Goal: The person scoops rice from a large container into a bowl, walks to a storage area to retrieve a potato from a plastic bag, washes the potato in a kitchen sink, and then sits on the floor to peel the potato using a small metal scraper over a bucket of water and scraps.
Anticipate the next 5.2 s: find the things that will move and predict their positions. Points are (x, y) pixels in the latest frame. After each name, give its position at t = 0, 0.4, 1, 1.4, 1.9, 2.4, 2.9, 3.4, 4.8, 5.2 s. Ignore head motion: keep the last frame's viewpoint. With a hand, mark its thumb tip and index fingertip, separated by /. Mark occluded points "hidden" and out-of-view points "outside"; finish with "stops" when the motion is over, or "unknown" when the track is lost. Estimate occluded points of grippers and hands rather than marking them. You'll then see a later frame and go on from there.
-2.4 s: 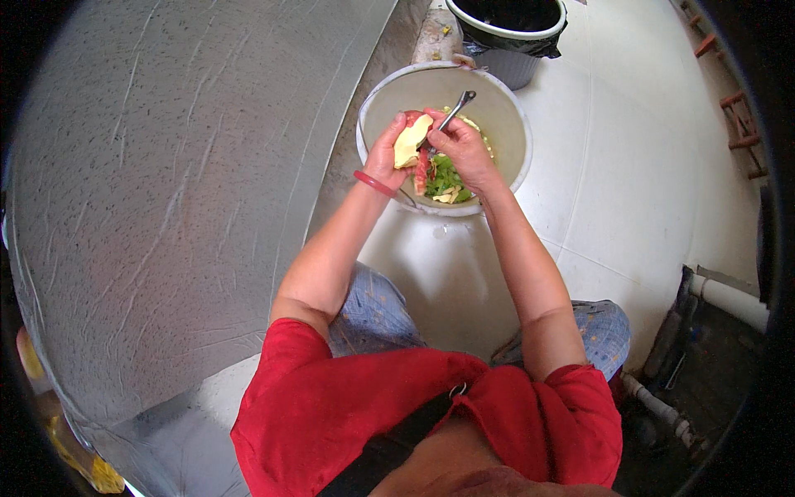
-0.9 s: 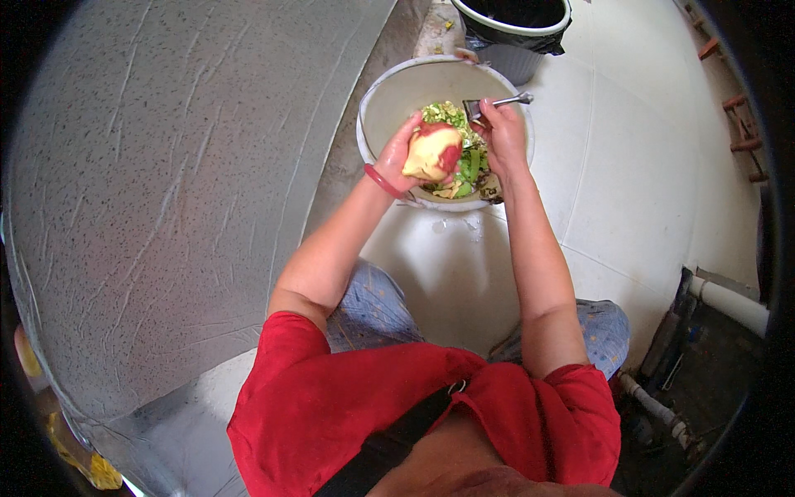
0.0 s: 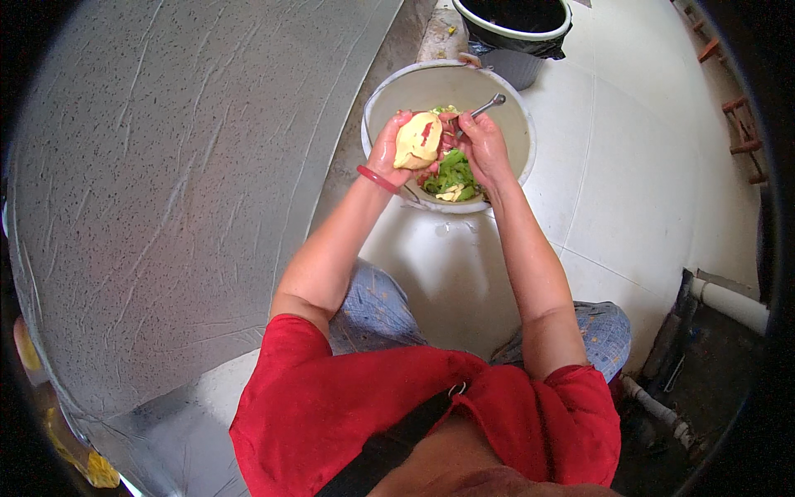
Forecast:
red-skinned potato: (417, 139) (417, 140) (418, 132) (421, 150) (416, 138) (434, 147) (421, 139) (428, 155) (442, 171) (439, 151)
small metal peeler: (477, 112) (451, 114) (471, 115) (451, 121) (477, 110) (481, 110) (454, 117) (488, 112) (464, 119) (501, 108)
left hand: (408, 114)/(434, 122) (412, 114)/(428, 120) (397, 110)/(425, 118) (424, 122)/(437, 131) (408, 114)/(430, 121) (429, 123)/(448, 130) (417, 115)/(432, 118) (423, 128)/(445, 133) (440, 141)/(457, 146) (429, 115)/(458, 128)
right hand: (461, 115)/(449, 112) (434, 127)/(432, 114) (457, 118)/(443, 114) (436, 131)/(434, 123) (460, 114)/(448, 111) (462, 113)/(456, 111) (437, 127)/(430, 119) (476, 112)/(468, 115) (450, 123)/(448, 124) (488, 106)/(480, 107)

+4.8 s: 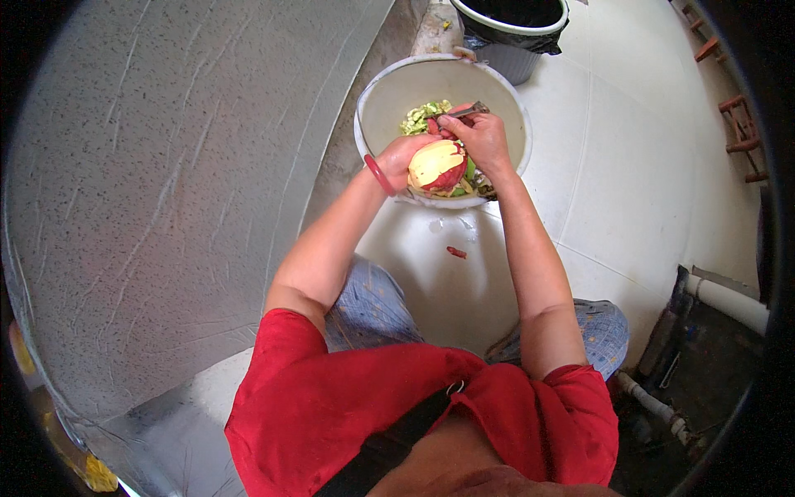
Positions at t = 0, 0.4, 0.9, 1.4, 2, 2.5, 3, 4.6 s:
red-skinned potato: (439, 166) (435, 147) (421, 138) (425, 144) (420, 139) (431, 152) (441, 163) (419, 136)
small metal peeler: (461, 114) (498, 104) (449, 114) (472, 104) (454, 105) (480, 107) (488, 103) (487, 107)
left hand: (437, 137)/(453, 142) (426, 110)/(455, 123) (417, 112)/(435, 116) (419, 124)/(442, 127) (419, 112)/(433, 117) (429, 117)/(445, 123) (440, 135)/(454, 141) (413, 117)/(435, 120)
right hand: (446, 118)/(444, 119) (486, 101)/(477, 102) (436, 126)/(436, 113) (457, 106)/(449, 111) (442, 116)/(436, 110) (463, 114)/(465, 116) (471, 107)/(475, 109) (469, 105)/(461, 104)

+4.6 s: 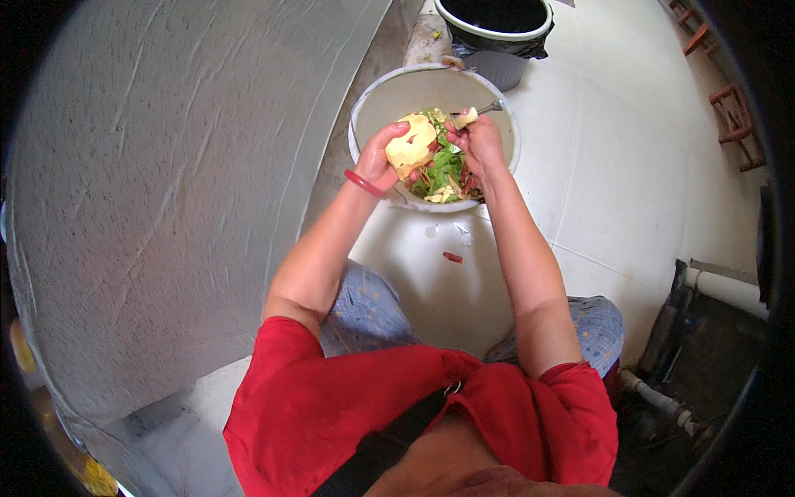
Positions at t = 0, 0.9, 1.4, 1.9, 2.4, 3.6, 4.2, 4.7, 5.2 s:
red-skinned potato: (411, 143) (403, 139) (432, 172) (423, 146) stops
small metal peeler: (477, 113) (467, 117) (449, 115) (487, 109) (459, 112) (464, 116) (469, 119) (464, 112) (457, 108)
left hand: (405, 125)/(426, 127) (389, 113)/(413, 120) (435, 140)/(446, 148) (407, 117)/(438, 127) (407, 119)/(428, 120) (406, 114)/(428, 123) (409, 124)/(423, 130) (406, 124)/(418, 126) (409, 128)/(414, 125)
right hand: (459, 111)/(452, 111) (457, 121)/(461, 122) (439, 125)/(446, 126) (474, 108)/(463, 108) (450, 114)/(441, 113) (446, 118)/(438, 118) (458, 113)/(448, 114) (449, 114)/(440, 114) (443, 114)/(434, 116)

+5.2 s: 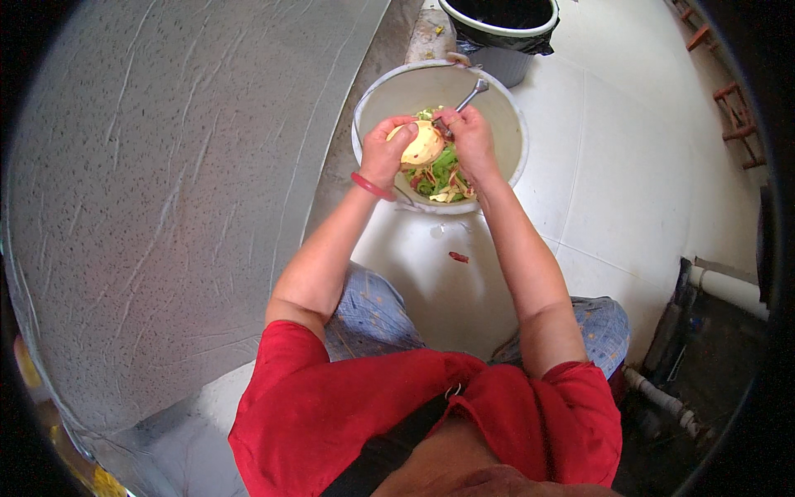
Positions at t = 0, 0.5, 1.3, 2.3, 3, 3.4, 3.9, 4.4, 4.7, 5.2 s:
left hand: (412, 127)/(417, 124) (394, 114)/(422, 121) (407, 119)/(428, 128) (401, 118)/(430, 129) (399, 130)/(424, 127) (409, 142)/(413, 128) (423, 164)/(409, 120) (429, 166)/(414, 121) (422, 158)/(412, 122) (419, 157)/(411, 123)
right hand: (446, 112)/(438, 115) (450, 113)/(436, 113) (455, 112)/(446, 112) (451, 112)/(444, 115) (451, 111)/(445, 111) (443, 108)/(436, 112) (455, 110)/(453, 114) (441, 117)/(428, 116) (431, 123)/(426, 118) (437, 116)/(432, 117)

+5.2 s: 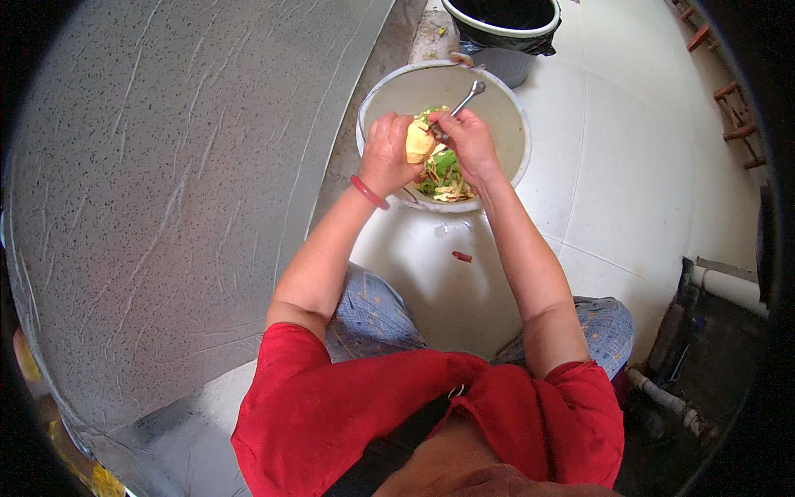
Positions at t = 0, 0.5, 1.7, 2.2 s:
red-skinned potato: (420, 142) (421, 145) (405, 131) (405, 139)
small metal peeler: (457, 109) (461, 117) (464, 104) (440, 141)
left hand: (423, 155)/(415, 122) (419, 158)/(414, 123) (414, 143)/(410, 116) (405, 147)/(421, 115)
right hand: (441, 115)/(436, 116) (445, 118)/(439, 121) (453, 127)/(458, 122) (426, 162)/(420, 152)

